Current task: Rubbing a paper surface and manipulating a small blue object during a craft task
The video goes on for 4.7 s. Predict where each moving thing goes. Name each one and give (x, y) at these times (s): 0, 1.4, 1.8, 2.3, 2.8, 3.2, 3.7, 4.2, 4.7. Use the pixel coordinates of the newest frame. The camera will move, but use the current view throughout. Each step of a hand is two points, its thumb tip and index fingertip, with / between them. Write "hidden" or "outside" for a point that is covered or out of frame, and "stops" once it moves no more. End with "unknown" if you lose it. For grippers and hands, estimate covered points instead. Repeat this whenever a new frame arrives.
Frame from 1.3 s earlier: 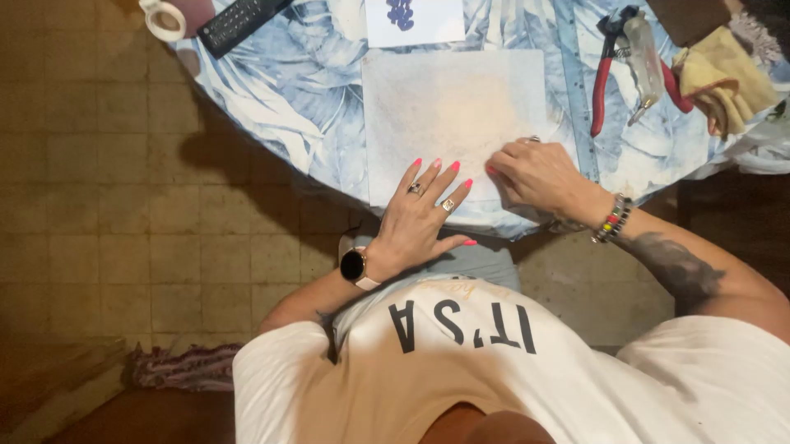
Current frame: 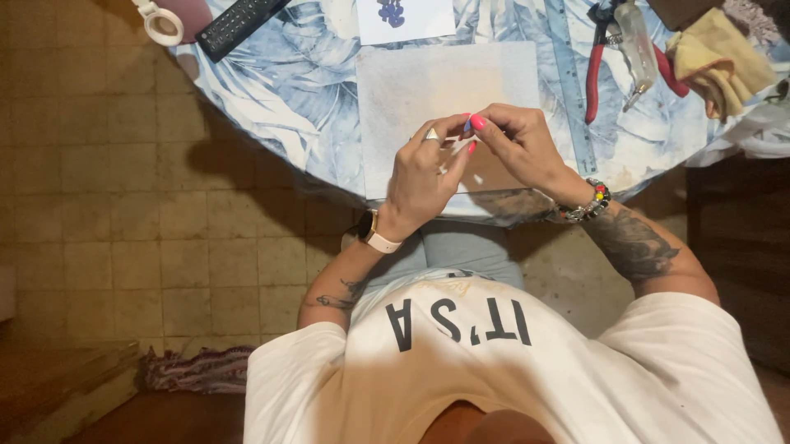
small blue tile piece: (468, 127) (467, 128) (469, 134) hidden hidden hidden hidden hidden (485, 112)
left hand: (468, 146)/(466, 118) (464, 140)/(465, 118) (464, 155)/(463, 123) (468, 216)/(458, 170) (471, 224)/(455, 166) (469, 226)/(455, 166) (466, 229)/(457, 168) (464, 230)/(458, 171) (482, 142)/(467, 86)
right hand: (472, 116)/(468, 137) (472, 125)/(468, 144) (472, 131)/(467, 149) (451, 133)/(464, 128) (492, 157)/(506, 153) (394, 84)/(417, 94) (462, 150)/(472, 141) (476, 159)/(479, 145) (490, 109)/(485, 127)

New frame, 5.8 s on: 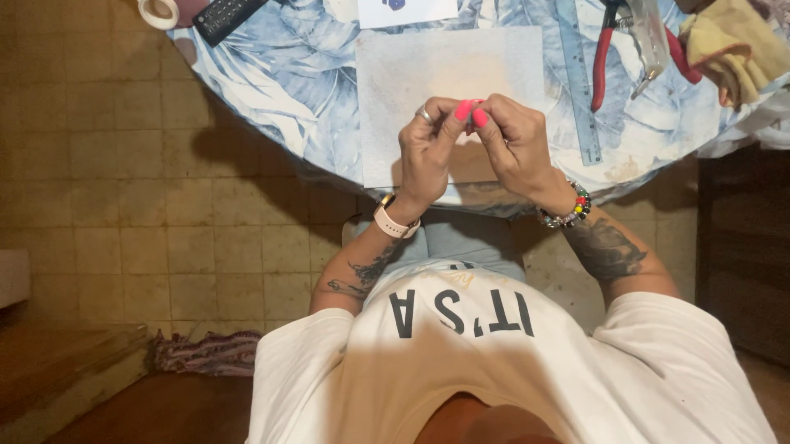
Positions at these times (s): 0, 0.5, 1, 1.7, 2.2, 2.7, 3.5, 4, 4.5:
small blue tile piece: (476, 108) (474, 114) (474, 117) hidden hidden hidden (454, 127) (472, 125) (465, 107)
left hand: (464, 106)/(475, 113) (472, 125)/(474, 108) (476, 138)/(468, 111) (467, 206)/(458, 165) (467, 210)/(458, 163) (463, 214)/(456, 165) (462, 145)/(460, 94) (474, 133)/(479, 106) (467, 117)/(470, 91)
right hand: (477, 110)/(472, 130) (486, 99)/(480, 122) (479, 107)/(471, 132) (421, 106)/(431, 113) (483, 148)/(493, 140) (442, 113)/(451, 100) (459, 120)/(460, 140) (476, 116)/(482, 149) (472, 105)/(461, 123)

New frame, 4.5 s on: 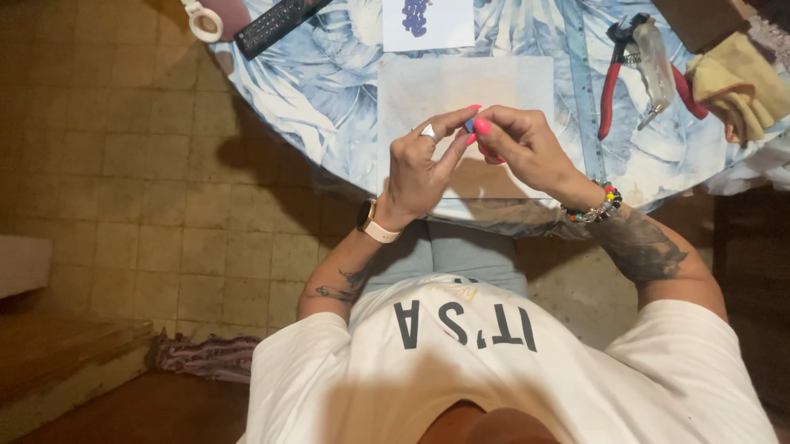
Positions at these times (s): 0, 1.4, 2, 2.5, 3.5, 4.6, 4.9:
small blue tile piece: (470, 126) hidden hidden hidden (479, 141) hidden hidden
left hand: (471, 134)/(475, 111) (465, 227)/(460, 177) (463, 235)/(459, 177) (462, 233)/(458, 177) (475, 152)/(478, 135) (463, 223)/(451, 176) (462, 222)/(451, 174)
right hand: (478, 124)/(467, 140) (427, 93)/(440, 103) (451, 148)/(469, 150) (464, 159)/(472, 151) (489, 124)/(496, 153) (447, 141)/(453, 138) (483, 172)/(492, 164)

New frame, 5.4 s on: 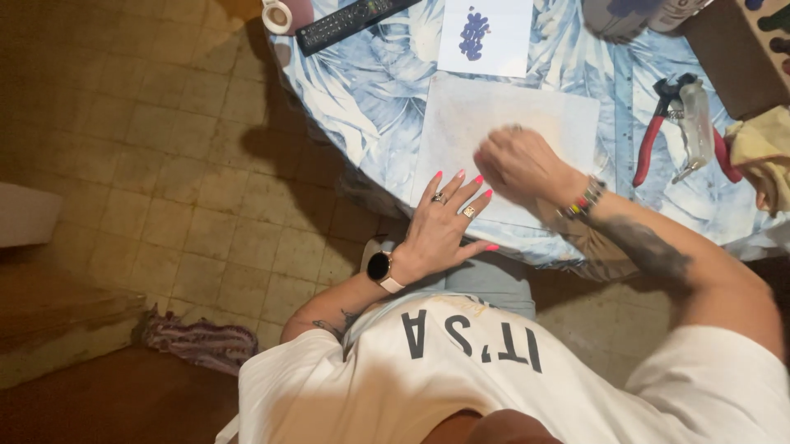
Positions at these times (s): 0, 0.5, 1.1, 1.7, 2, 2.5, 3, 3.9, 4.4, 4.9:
left hand: (494, 247)/(490, 197) (495, 247)/(491, 195) (496, 250)/(492, 197) (494, 248)/(491, 196) (493, 249)/(490, 198) (493, 248)/(490, 197) (492, 249)/(492, 198) (493, 249)/(493, 195) (494, 249)/(493, 197) (521, 212)/(528, 174)
right hand: (483, 166)/(491, 160) (514, 197)/(525, 192) (516, 200)/(523, 194) (489, 160)/(500, 156) (489, 175)/(496, 165) (479, 161)/(490, 157) (523, 203)/(529, 196) (493, 182)/(504, 171) (529, 209)/(534, 200) (523, 182)/(506, 197)

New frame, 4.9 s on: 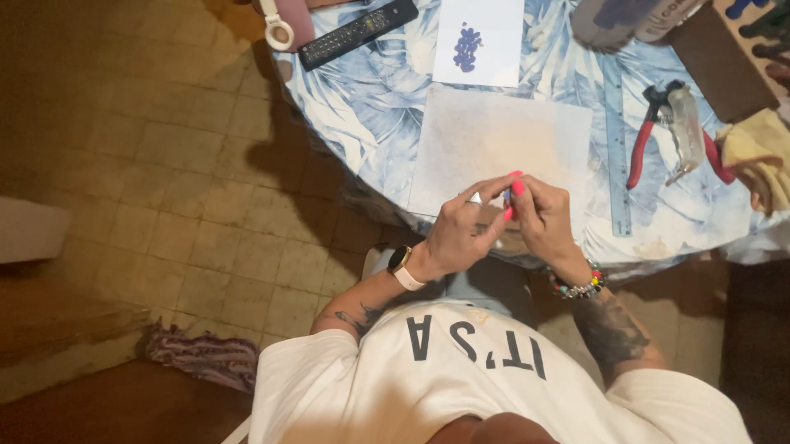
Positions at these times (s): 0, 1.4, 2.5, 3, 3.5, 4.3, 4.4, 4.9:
small blue tile piece: (509, 194) hidden (505, 151) (504, 151) (499, 152) (497, 165) (495, 167) hidden
left hand: (511, 213)/(516, 175) (513, 169)/(529, 141) (503, 159)/(516, 141) (500, 161)/(514, 140) (493, 160)/(506, 142) (496, 171)/(505, 155) (494, 175)/(501, 160) (487, 176)/(494, 161)
right hand: (514, 185)/(498, 199) (509, 152)/(501, 170) (516, 145)/(494, 163) (513, 145)/(491, 158) (510, 148)/(489, 159) (501, 156)/(488, 169) (499, 158)/(486, 171) (495, 164)/(483, 175)

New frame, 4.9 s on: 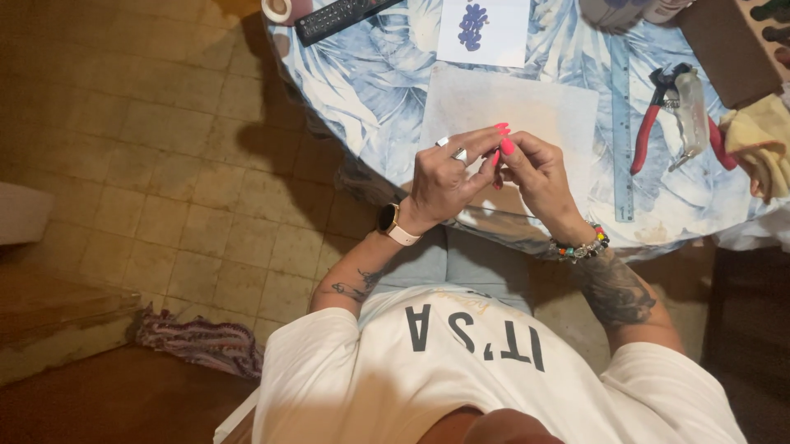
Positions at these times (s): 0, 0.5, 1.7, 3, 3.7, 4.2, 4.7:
left hand: (497, 154)/(505, 138) (492, 162)/(498, 149) (492, 208)/(485, 181) (497, 215)/(487, 180) (496, 216)/(489, 180) unknown
right hand: (504, 142)/(490, 153) (501, 144)/(489, 160) (483, 139)/(491, 141) (533, 186)/(538, 180) (507, 170)/(518, 165) (485, 138)/(495, 132) (479, 136)/(488, 128)

